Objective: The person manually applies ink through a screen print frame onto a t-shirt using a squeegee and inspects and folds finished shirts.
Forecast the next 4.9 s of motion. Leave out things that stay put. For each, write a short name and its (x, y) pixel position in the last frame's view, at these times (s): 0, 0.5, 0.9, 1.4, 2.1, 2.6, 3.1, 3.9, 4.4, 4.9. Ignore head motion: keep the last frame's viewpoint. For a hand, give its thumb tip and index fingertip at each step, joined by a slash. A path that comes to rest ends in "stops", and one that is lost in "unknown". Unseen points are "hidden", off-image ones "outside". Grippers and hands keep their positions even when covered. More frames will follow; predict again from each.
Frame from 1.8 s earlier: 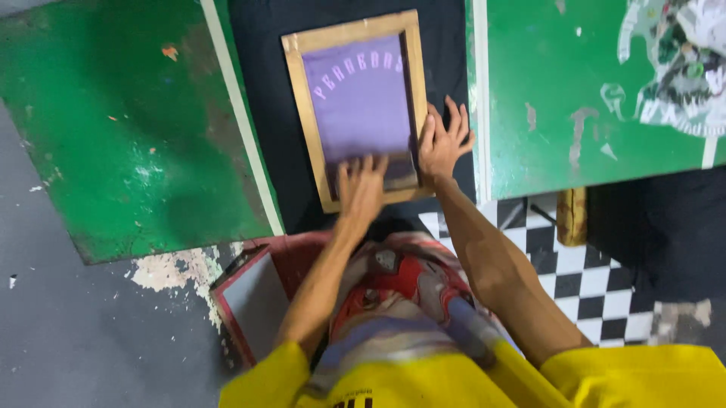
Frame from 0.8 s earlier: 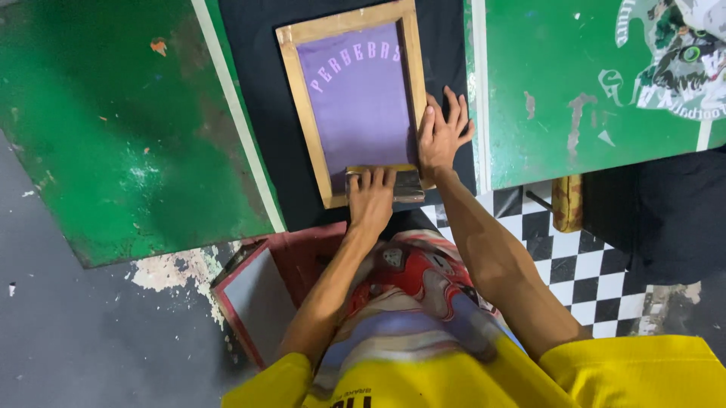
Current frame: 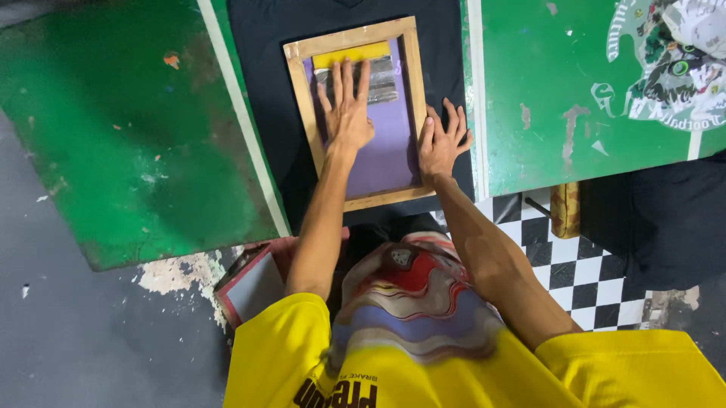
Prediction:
squeegee with yellow blade: (355, 75) (353, 84) (353, 84) (344, 88) (343, 102) (355, 95) (368, 96) (469, 75) (463, 84) (443, 106)
small wooden screen frame with purple mesh: (361, 116) (361, 116) (359, 119) (357, 123) (357, 140) (364, 132) (374, 136) (470, 123) (466, 127) (450, 153)
left hand: (363, 123)/(362, 60) (358, 195)/(334, 170) (346, 211)/(332, 191) (331, 219)/(325, 201) (329, 217)/(303, 187) (336, 200)/(313, 179) (334, 159)/(315, 148) (380, 135)/(369, 136) (377, 127)/(366, 137) (369, 143)/(347, 136)
right hand: (431, 122)/(425, 110) (423, 134)/(427, 117) (405, 204)/(405, 177) (405, 217)/(410, 189) (414, 192)/(429, 161) (422, 184)/(432, 174) (417, 149)/(451, 127) (478, 132)/(495, 114) (471, 120)/(490, 111) (461, 126)/(483, 115)

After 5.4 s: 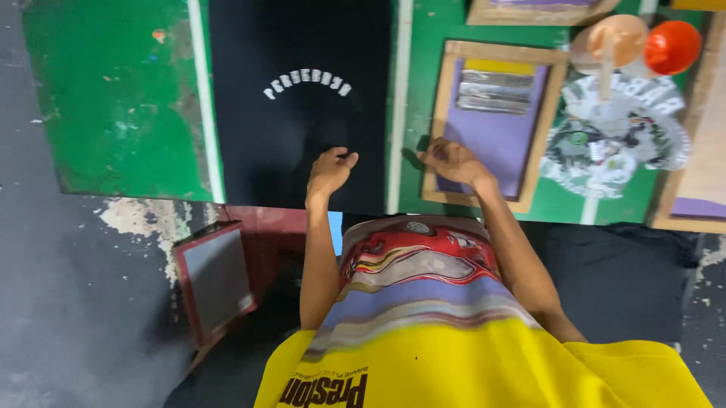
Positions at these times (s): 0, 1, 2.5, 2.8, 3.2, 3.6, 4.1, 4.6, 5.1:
black t-shirt with white arched lettering: (301, 102) (364, 105) hidden hidden hidden hidden hidden hidden hidden
stack of black t-shirts: (613, 283) (613, 283) (613, 283) (553, 366) (561, 358) (612, 389) (579, 367) (397, 318) (331, 289)
left hand: (355, 155)/(345, 150) (282, 137)/(274, 136) (542, 313)/(551, 305) (487, 305)/(488, 299) (513, 304)/(507, 296) (527, 334)/(519, 330) (500, 329)/(495, 319) (349, 319)/(352, 301) (282, 292)/(284, 274)
right hand: (422, 156)/(425, 156) (453, 133)/(457, 149) (553, 392)/(555, 396) (563, 339)/(586, 346) (560, 326)/(569, 326) (594, 391)/(615, 379) outside (470, 341)/(443, 309) (393, 272)/(380, 252)

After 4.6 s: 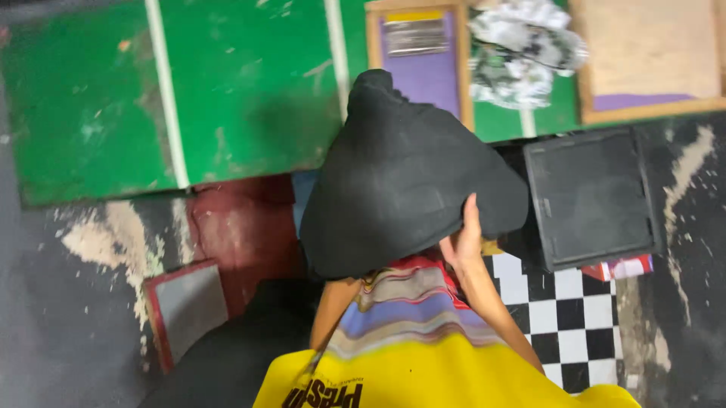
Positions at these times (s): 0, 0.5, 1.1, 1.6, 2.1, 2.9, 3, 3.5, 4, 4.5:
stack of black t-shirts: (403, 187) (337, 156) (182, 64) (138, 43) (136, 56) stops
plain black t-shirt: hidden hidden hidden hidden (189, 62) (254, 69) (274, 79) (299, 79) outside (213, 2)
left hand: (368, 229)/(371, 220) (302, 206)/(305, 197) (238, 115)/(239, 110) (251, 128)/(258, 126) (248, 120)/(258, 120) (268, 98)/(275, 94) (280, 105)/(287, 101) (297, 126)/(300, 122) (203, 11)/outside outside
right hand: (478, 199)/(449, 183) (389, 129)/(379, 124) (189, 12)/(190, 19) (193, 62)/(208, 56) (172, 68)/(172, 59) (245, 45)/(257, 45) (236, 5)/outside (244, 28)/(249, 14) outside (245, 15)/(256, 17)

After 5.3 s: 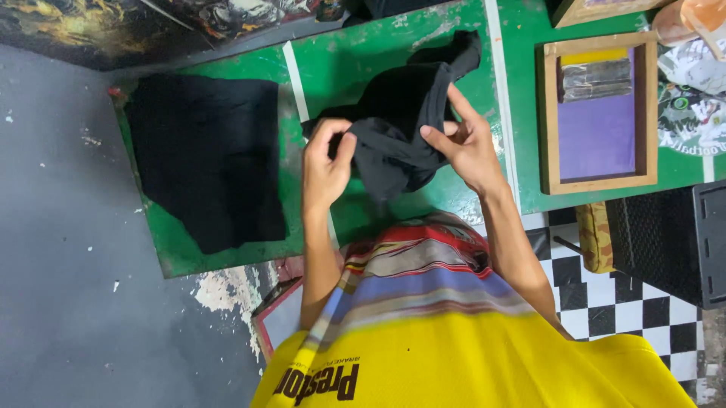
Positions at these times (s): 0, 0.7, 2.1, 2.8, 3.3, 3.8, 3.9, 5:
plain black t-shirt: (399, 127) (390, 138) (422, 145) (436, 138) (422, 122) (453, 114) (454, 117) (474, 96)
left hand: (354, 134)/(350, 128) (369, 123)/(342, 104) (392, 99)/(376, 101) (448, 71)/(436, 50) (419, 121)/(404, 112) (438, 130)/(441, 120) (439, 129)/(441, 119) (393, 120)/(446, 119)
right hand: (426, 131)/(449, 78) (410, 168)/(413, 162) (443, 174)/(443, 171) (447, 164)/(449, 166) (454, 167)/(446, 108) (513, 124)/(518, 90) (518, 119)/(524, 92) (593, 42)/(505, 30)

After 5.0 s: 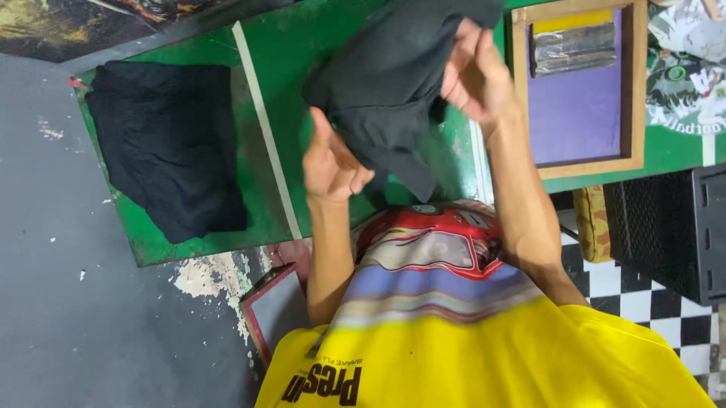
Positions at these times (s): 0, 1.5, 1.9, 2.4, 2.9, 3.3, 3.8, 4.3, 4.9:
plain black t-shirt: (391, 91) (423, 89) (418, 93) (415, 97) (416, 93) (418, 87) (419, 92) (427, 89) (428, 92)
left hand: (314, 119)/(364, 116) (379, 148)/(375, 146) (376, 148)/(357, 129) (369, 145)/(333, 125) (345, 158)/(319, 133) (346, 150)/(343, 136) (357, 142)/(351, 163) (381, 142)/(387, 162) (377, 169)/(380, 155)
right hand: (499, 29)/(422, 18) (410, 135)/(411, 124) (404, 153)/(408, 136) (423, 144)/(424, 137) (459, 138)/(483, 116) (438, 167)/(435, 156) (441, 108)/(401, 137) (391, 156)/(398, 136) (408, 155)/(415, 133)

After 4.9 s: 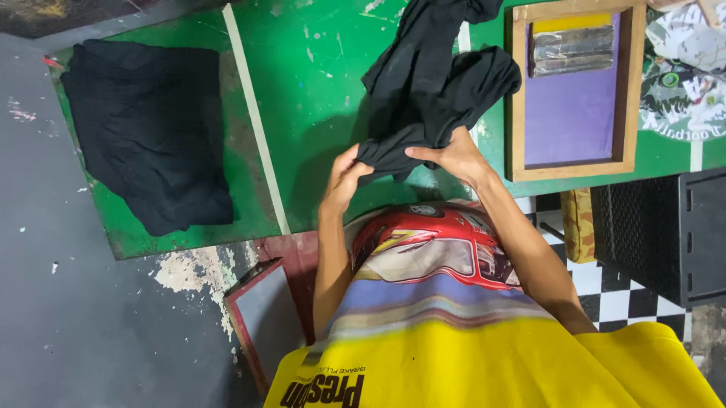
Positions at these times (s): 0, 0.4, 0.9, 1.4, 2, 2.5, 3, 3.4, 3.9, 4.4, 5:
plain black t-shirt: (431, 91) (433, 90) (435, 88) (424, 91) (432, 91) (433, 89) (433, 86) (435, 91) (449, 80) (450, 76) (468, 83)
left hand: (375, 167)/(379, 152) (389, 171)/(388, 152) (401, 161)/(389, 149) (377, 183)/(352, 155) (419, 169)/(414, 161) (400, 140)/(405, 138) (421, 160)/(411, 136) (411, 170)/(405, 155) (390, 139)/(389, 126) (430, 163)/(432, 118) (410, 170)/(418, 129)
right hand: (408, 154)/(416, 131) (409, 163)/(417, 124) (421, 157)/(428, 155) (430, 147)/(428, 142) (425, 164)/(425, 158) (424, 159)/(424, 148) (426, 157)/(423, 151) (446, 138)/(447, 140) (510, 84)/(504, 84) (470, 124)/(498, 109) (492, 118)/(504, 103)

